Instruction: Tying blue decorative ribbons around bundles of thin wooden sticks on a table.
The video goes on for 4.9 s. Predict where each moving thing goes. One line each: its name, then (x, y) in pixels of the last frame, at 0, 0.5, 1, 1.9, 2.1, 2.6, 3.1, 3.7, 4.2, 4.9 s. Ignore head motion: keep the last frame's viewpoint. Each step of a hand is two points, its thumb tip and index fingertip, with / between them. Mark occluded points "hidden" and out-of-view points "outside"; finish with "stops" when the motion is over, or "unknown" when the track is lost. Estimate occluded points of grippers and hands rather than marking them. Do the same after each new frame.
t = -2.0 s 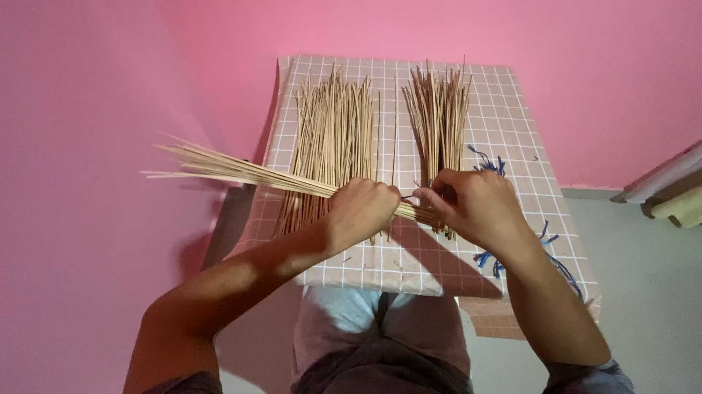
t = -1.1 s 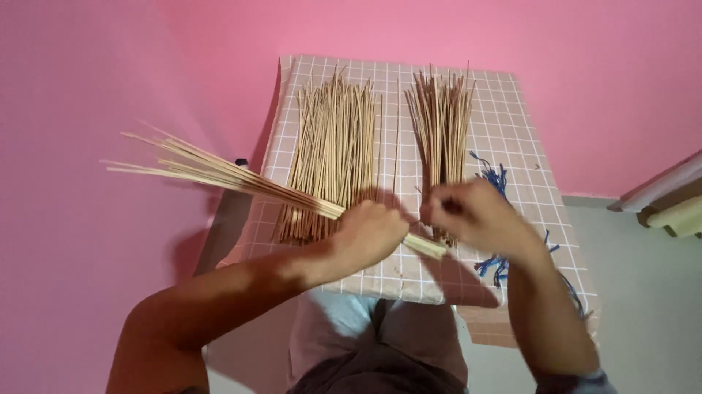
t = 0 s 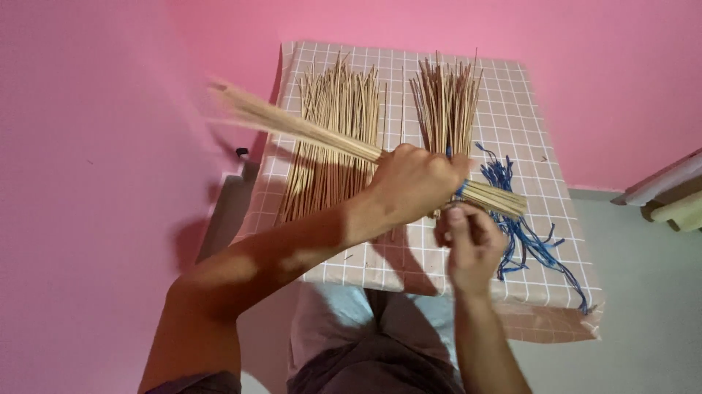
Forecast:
bundle of thin wooden sticks: (367, 152) (441, 179) (431, 188) (405, 194) (404, 192) (398, 190) (398, 186) (399, 194) stops
blue ribbon: (461, 189) (487, 232) (461, 231) (417, 236) (414, 239) (405, 245) (406, 244) (410, 249) (412, 245) (403, 248)
left hand: (457, 161)/(450, 162) (485, 237)/(485, 224) (454, 220)/(467, 204) (417, 231)/(417, 222) (415, 229)/(406, 197) (411, 238)/(411, 209) (410, 241)/(407, 221) (414, 247)/(414, 237) (414, 242)/(407, 237) (405, 240)/(399, 235)
right hand: (455, 210)/(445, 210) (516, 233)/(512, 228) (475, 224)/(470, 213) (430, 235)/(426, 225) (426, 238)/(423, 208) (419, 239)/(404, 216) (416, 241)/(404, 227) (419, 245)/(414, 235) (422, 232)/(414, 227) (416, 238)/(415, 230)

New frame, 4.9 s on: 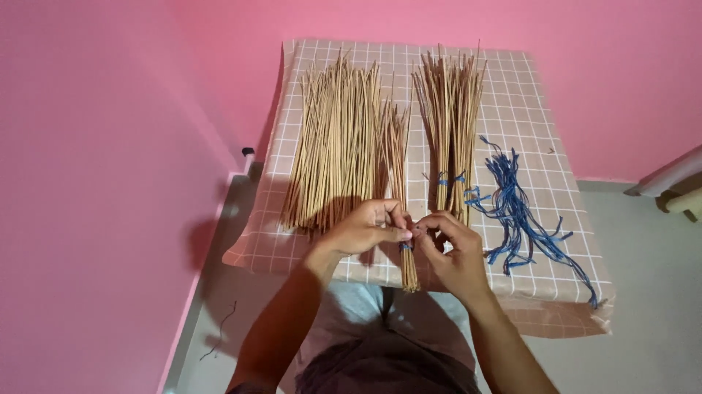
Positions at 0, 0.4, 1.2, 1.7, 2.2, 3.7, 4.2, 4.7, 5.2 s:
blue ribbon: (406, 244) (405, 242) (409, 232) (407, 228) (421, 235) hidden hidden hidden hidden
bunch of loose wooden sticks: hidden hidden hidden hidden hidden (373, 147) (368, 147) (388, 146) (394, 156)
left hand: (408, 236)/(401, 232) (408, 235)/(401, 231) (407, 236)/(407, 230) (405, 238)/(400, 232) (409, 242)/(404, 240) (379, 249)/(378, 235) (380, 252)/(378, 238) (377, 242)/(378, 230) (394, 196)/(384, 194)
right hand: (418, 235)/(417, 227) (415, 249)/(416, 241) (422, 234)/(415, 231) (416, 227)/(408, 223) (417, 243)/(417, 213) (350, 163)/(387, 150) (356, 156)/(378, 151) (383, 145)/(381, 155) (392, 152)/(386, 160)

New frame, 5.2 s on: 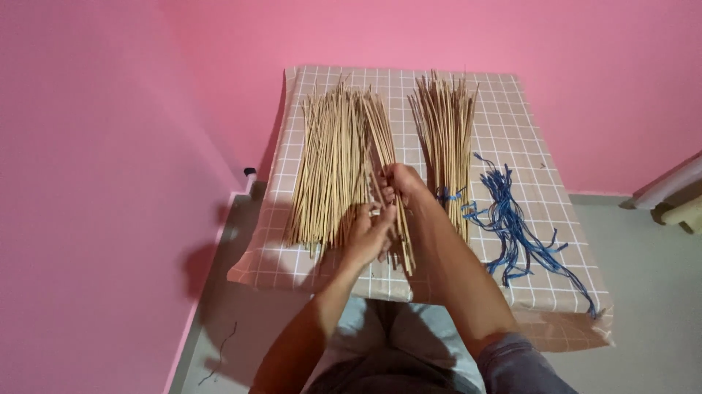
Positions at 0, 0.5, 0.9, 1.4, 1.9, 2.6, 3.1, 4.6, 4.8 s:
bunch of loose wooden sticks: (389, 175) (400, 169) (396, 160) (414, 173) (440, 121) (489, 118) (456, 121) (381, 120) (383, 125)
left hand: (391, 213)/(381, 211) (374, 247)/(372, 234) (366, 211)/(343, 173) (368, 181)/(349, 160) (410, 207)/(408, 201) (361, 214)/(349, 198) (343, 223)/(343, 214) (413, 143)/(408, 175) (414, 150)/(412, 145)
right hand: (388, 171)/(382, 179) (383, 163)/(391, 175) (381, 168)/(393, 183) (396, 160)/(406, 171) (433, 127)/(416, 146) (406, 169)/(402, 175) (404, 168)/(409, 190) (379, 216)/(373, 221) (381, 219)/(379, 228)

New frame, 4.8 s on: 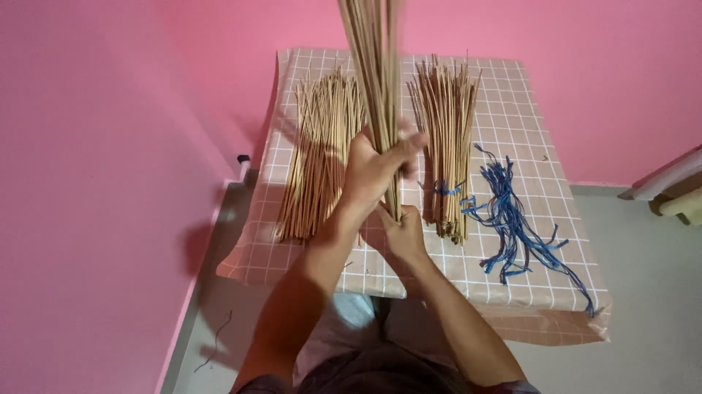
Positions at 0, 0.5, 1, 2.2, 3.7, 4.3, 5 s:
bunch of loose wooden sticks: (382, 109) (399, 123) (373, 126) (383, 133) (380, 140) (371, 142) (363, 143)
bunch of loose wooden sticks: hidden hidden hidden (495, 126) (434, 136) (450, 137) (458, 138)
left hand: (415, 138)/(412, 133) (408, 212)/(415, 211) (384, 197)/(390, 208) (394, 219)/(399, 223) (390, 220)/(396, 218) (387, 218)/(393, 221) (387, 220)/(388, 226)
right hand: (378, 209)/(376, 218) (385, 225)/(382, 222) (427, 224)/(421, 220) (463, 194)/(448, 196) (403, 207)/(397, 210) (409, 204)/(402, 202) (431, 200)/(416, 208)

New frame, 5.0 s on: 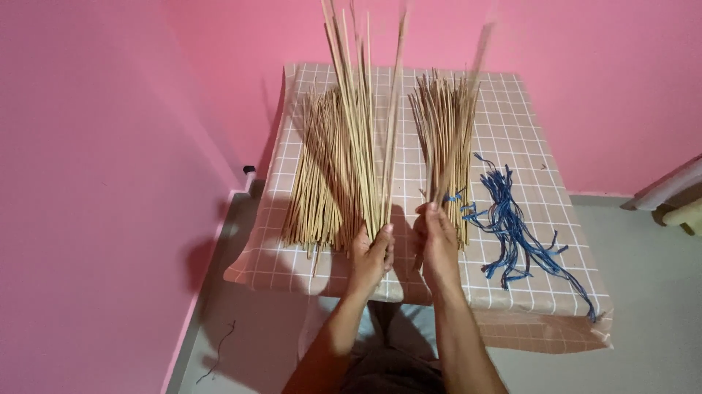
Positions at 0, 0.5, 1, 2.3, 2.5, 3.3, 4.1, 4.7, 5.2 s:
bunch of loose wooden sticks: (456, 148) (422, 149) (444, 144) (460, 148) (450, 143) (450, 143) (437, 142) (466, 128) (450, 128)
right hand: (431, 207)/(417, 215) (408, 212)/(402, 219) (422, 207)/(409, 221) (436, 205)/(427, 214) (419, 208)/(406, 217) (407, 213)/(400, 218) (404, 214)/(400, 213) (429, 203)/(418, 216) (419, 203)/(410, 214)

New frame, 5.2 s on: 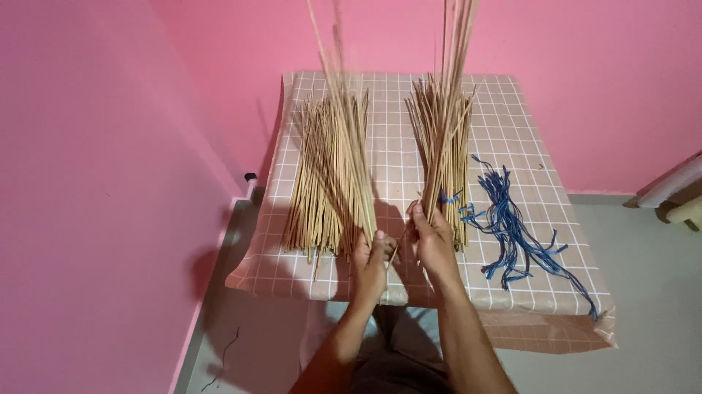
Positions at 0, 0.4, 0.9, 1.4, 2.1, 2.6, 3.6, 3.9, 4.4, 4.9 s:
bunch of loose wooden sticks: (355, 164) (340, 166) (350, 169) (349, 170) (353, 168) (355, 169) (357, 173) (359, 173) (374, 169) (365, 164)
bunch of loose wooden sticks: (445, 131) (465, 133) (476, 146) (475, 143) (493, 148) (450, 150) (432, 145) (436, 152) (432, 152) (444, 151)
left hand: (381, 233)/(385, 233) (370, 234)/(378, 234) (377, 236)/(380, 238) (378, 237)/(380, 246) (380, 237)/(384, 239) (379, 240)/(389, 240) (382, 243)/(388, 244) (382, 242)/(390, 243) (388, 246)/(400, 248) (381, 239)/(391, 246)
right hand: (417, 206)/(409, 217) (412, 205)/(410, 229) (415, 220)/(412, 241) (417, 221)/(415, 247) (415, 225)/(416, 254) (412, 231)/(408, 238) (429, 221)/(414, 240) (426, 224)/(415, 238) (397, 236)/(391, 236) (423, 220)/(415, 226)

